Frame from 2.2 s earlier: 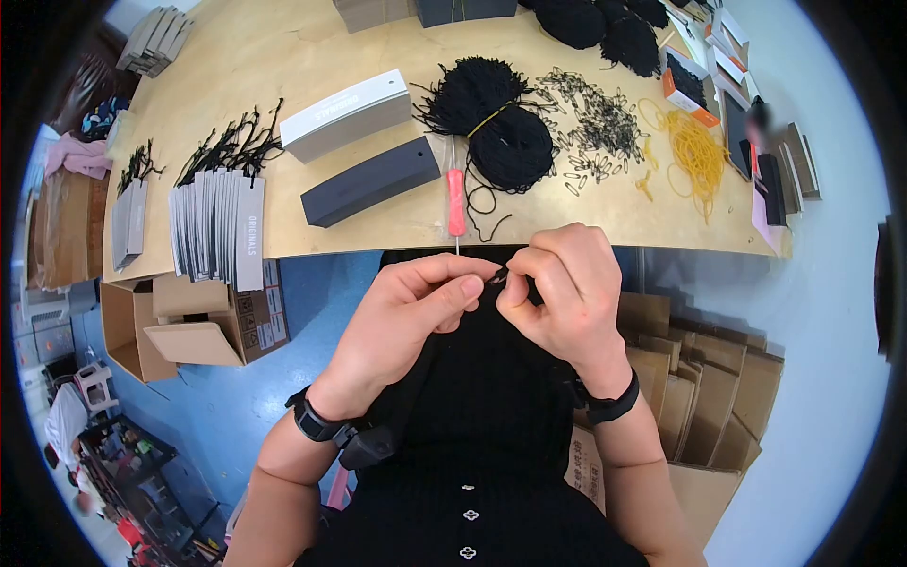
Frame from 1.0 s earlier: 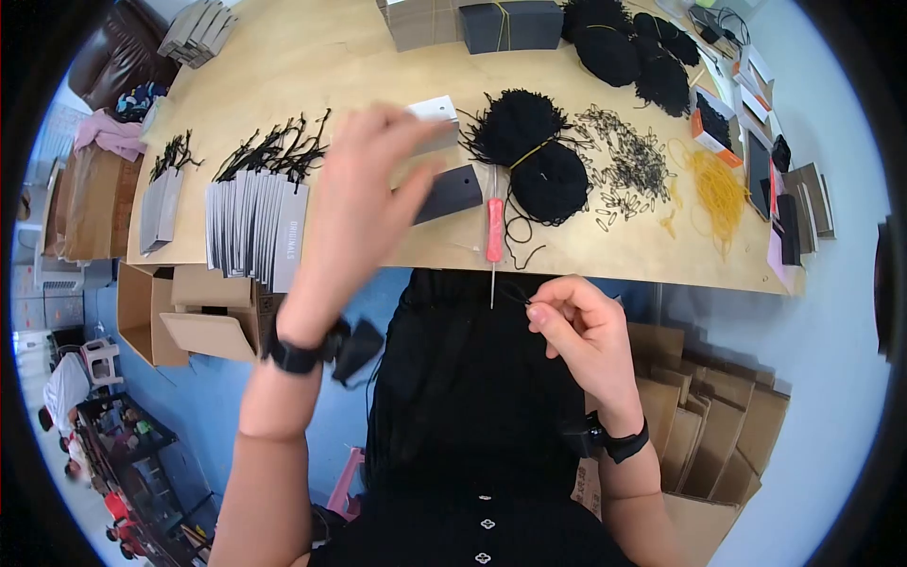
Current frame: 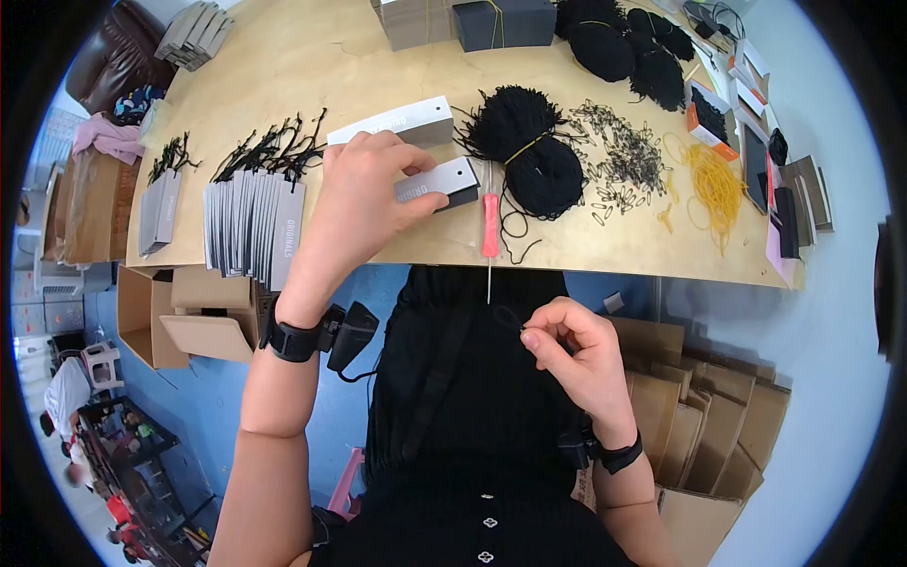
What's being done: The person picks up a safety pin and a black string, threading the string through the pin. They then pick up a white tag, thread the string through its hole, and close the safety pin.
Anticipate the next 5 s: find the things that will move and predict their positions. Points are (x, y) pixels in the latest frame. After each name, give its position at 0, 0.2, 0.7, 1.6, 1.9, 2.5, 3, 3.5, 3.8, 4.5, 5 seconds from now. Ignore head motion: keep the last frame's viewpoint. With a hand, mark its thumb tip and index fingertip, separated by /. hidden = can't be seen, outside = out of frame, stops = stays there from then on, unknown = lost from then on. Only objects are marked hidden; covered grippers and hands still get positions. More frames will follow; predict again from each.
white hang tag: (428, 181) (428, 182) (453, 303) (464, 305) (470, 293) (447, 323) (454, 339) (448, 331) (436, 335) (451, 329) (442, 333)
black string: (506, 316) (507, 316) (532, 306) (481, 311) (490, 302) (475, 322) (482, 342) (479, 349) (467, 331) (476, 326) (489, 323)
small black safety pin: (523, 327) (523, 327) (547, 315) hidden hidden hidden (501, 334) (491, 344) (486, 350) (496, 339) (505, 331)
left hand: (429, 196)/(419, 166) (429, 195)/(422, 167) (454, 321)/(463, 283) (478, 317)/(483, 300) (481, 308)/(487, 290) (457, 333)/(464, 313) (456, 349)/(471, 335) (460, 340)/(471, 321) (450, 332)/(461, 310) (460, 331)/(473, 303) (458, 333)/(471, 303)
right hand: (525, 335)/(530, 333) (524, 334)/(530, 332) (548, 321)/(551, 319) (500, 326)/(505, 322) (511, 316)/(516, 315) (504, 329)/(504, 304) (504, 313)/(501, 338) (477, 363)/(483, 347) (484, 360)/(483, 346) (477, 349)/(490, 332) (499, 342)/(508, 337)

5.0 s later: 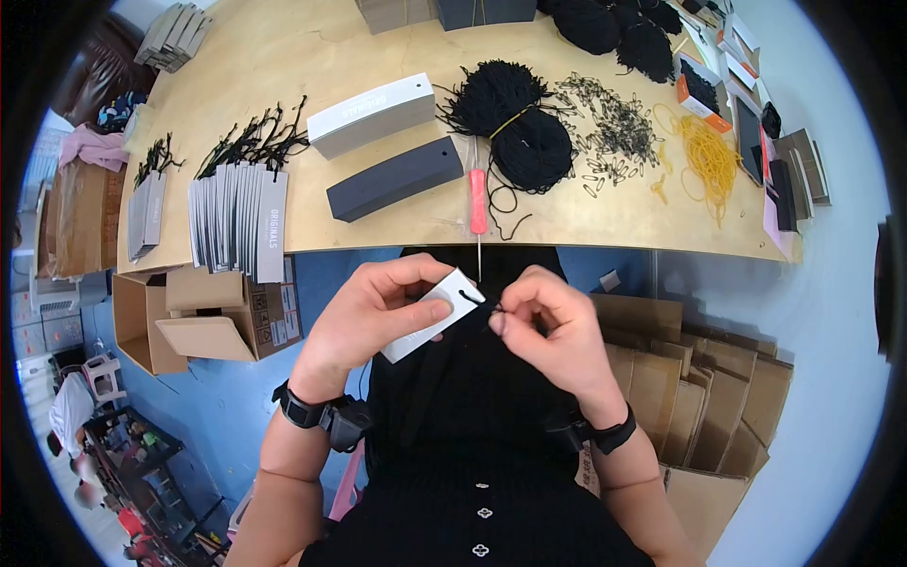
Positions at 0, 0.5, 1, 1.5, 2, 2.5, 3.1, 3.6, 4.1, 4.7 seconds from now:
white hang tag: (432, 315) (418, 350) (254, 176) (274, 225) stops
black string: (480, 302) (515, 302) (272, 96) hidden hidden hidden hidden hidden hidden hidden
black string: (506, 213) (506, 213) (506, 213) (502, 212) (477, 345) (531, 289) (522, 282) (520, 288) (516, 273) (496, 259)
small black safety pin: (497, 309) (569, 273) (278, 52) hidden hidden hidden hidden hidden hidden hidden
left hand: (448, 314)/(460, 282) (416, 358)/(449, 309) (244, 187)/(241, 134) (388, 263)/(406, 239) (462, 204)/(501, 220) (507, 281)/(519, 275) (513, 295)/(527, 278) (516, 300)/(522, 294) (510, 284)/(515, 279) (487, 263)/(491, 257)
right hand: (492, 322)/(501, 315) (571, 278)/(581, 260) (525, 312)/(528, 286) (516, 250)/(520, 238) (527, 512)/(504, 500) (559, 295)/(556, 284) (528, 286)/(523, 274) (531, 290)/(525, 278) (524, 277)/(523, 261) (600, 195)/(605, 192)

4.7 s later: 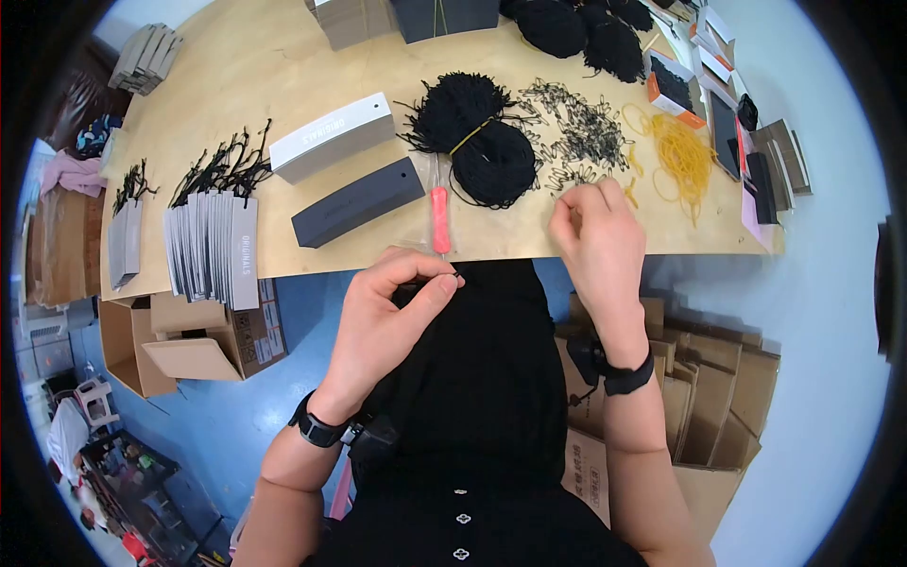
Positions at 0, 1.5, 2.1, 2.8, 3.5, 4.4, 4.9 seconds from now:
black string: (459, 279) (461, 296) (468, 285) (465, 298) (455, 305) (455, 295) (472, 305)
small black safety pin: hidden (474, 294) (489, 275) (475, 293) hidden hidden (477, 302)
left hand: (451, 284)/(454, 278) (450, 297)/(458, 296) (439, 295)/(448, 289) (449, 293)/(459, 290) (451, 308)/(460, 314) (447, 303)/(452, 293) (453, 312)/(463, 301)
right hand: (566, 205)/(571, 202) (484, 299)/(487, 289) (499, 281)/(509, 276) (481, 299)/(488, 291) (471, 325)/(476, 308) (465, 303)/(475, 297) (482, 318)/(489, 310)

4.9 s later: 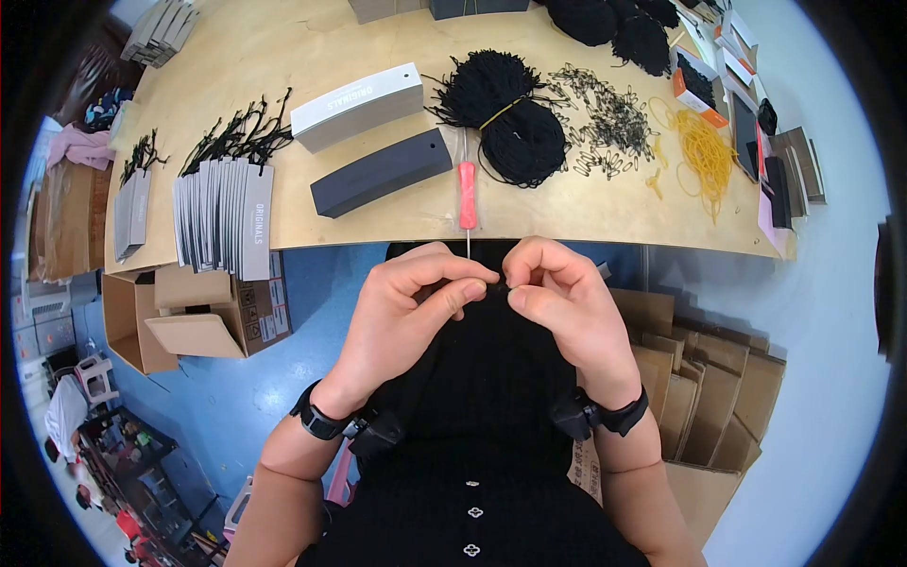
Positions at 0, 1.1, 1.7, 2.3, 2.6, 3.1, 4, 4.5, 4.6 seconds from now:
white hang tag: (354, 95) (386, 76) (396, 156) (419, 223) (439, 280) (449, 272) (439, 322) (432, 306) (434, 306)
dark gray hang tag: (381, 166) (381, 166) (423, 186) (466, 209) hidden hidden hidden hidden hidden
black string: (500, 282) (494, 263) (495, 279) (506, 291) (502, 285) (491, 278) (464, 320) (456, 315) (460, 321)
small black safety pin: (506, 279) (512, 270) (514, 288) (524, 300) (523, 295) (507, 279) hidden hidden hidden
left hand: (479, 289)/(490, 278) (385, 112)/(387, 74) (401, 168)/(391, 135) (417, 238)/(413, 193) (445, 302)/(451, 262) (460, 281)/(466, 260) (446, 333)/(460, 315) (439, 320)/(453, 303) (442, 319)/(455, 303)
right hand: (511, 296)/(518, 288) (512, 280)/(518, 280) (515, 295)/(520, 293) (524, 306)/(530, 306) (522, 303)/(527, 302) (508, 286)/(511, 288) (477, 297)/(475, 292) (481, 327)/(485, 333) (473, 330)/(475, 318)

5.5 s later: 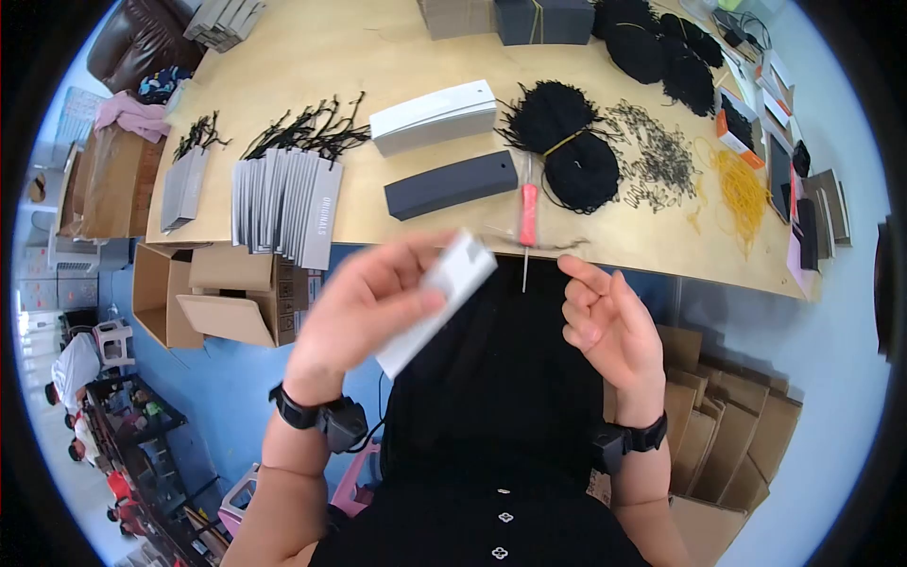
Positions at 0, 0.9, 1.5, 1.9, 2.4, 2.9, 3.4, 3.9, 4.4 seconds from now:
white hang tag: (437, 302) (362, 241) (329, 213) stops
black string: hidden (558, 198) (556, 269) (521, 315) (550, 300) (549, 300) (556, 289) stops
left hand: (441, 293)/(455, 233) (344, 203)/(356, 161) (543, 246)/(567, 262) (533, 246)/(557, 250) (523, 272)/(552, 284) (541, 279)/(564, 271) (549, 290)/(574, 269) (544, 286)/(553, 231) (544, 291)/(546, 292)
right hand: (611, 276)/(572, 268) (578, 219)/(582, 208) (539, 326)/(545, 321) (518, 357)/(526, 349) (572, 282)/(544, 277) (569, 320)/(568, 303) (563, 296)/(581, 287) (568, 304)/(572, 277) (564, 294)/(569, 288)

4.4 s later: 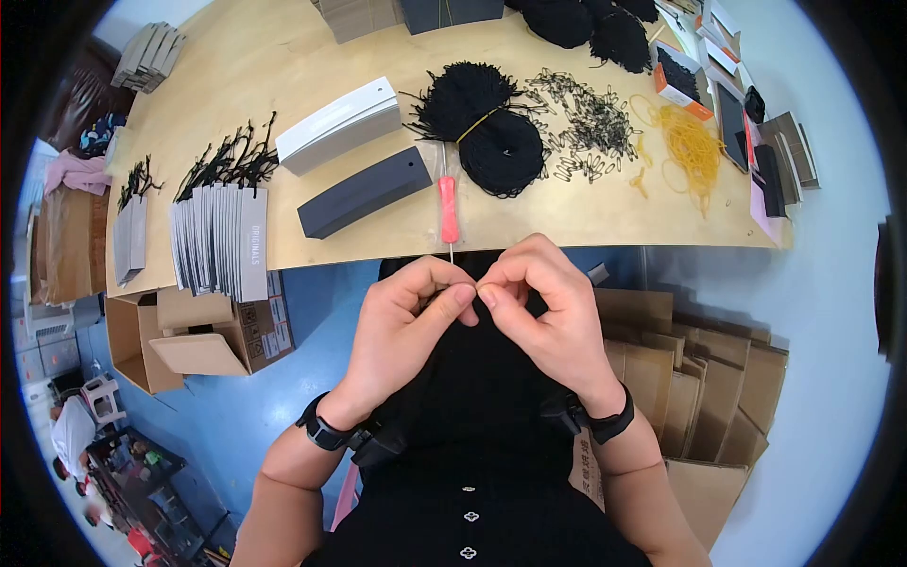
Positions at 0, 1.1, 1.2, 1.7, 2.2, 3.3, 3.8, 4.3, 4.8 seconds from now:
black string: (476, 288) (469, 288) (469, 289) (483, 286) (470, 274) (467, 276) (467, 275) (470, 291) (454, 289)
small black safety pin: hidden hidden hidden hidden hidden (484, 268) (478, 272) (474, 285) (476, 270)
left hand: (467, 291)/(472, 291) (460, 290)/(476, 292) (460, 289)/(473, 291) (470, 298)/(472, 286) (458, 283)/(463, 274) (454, 281)/(462, 273) (456, 279)/(463, 269) (458, 290)/(467, 286) (437, 299)/(455, 298)
right hand: (489, 291)/(493, 285) (480, 305)/(482, 286) (481, 301)/(485, 288) (488, 288)/(491, 284) (578, 181)/(584, 181) (502, 258)/(509, 256) (496, 263)/(505, 265) (493, 290)/(494, 271) (493, 273)/(498, 268)

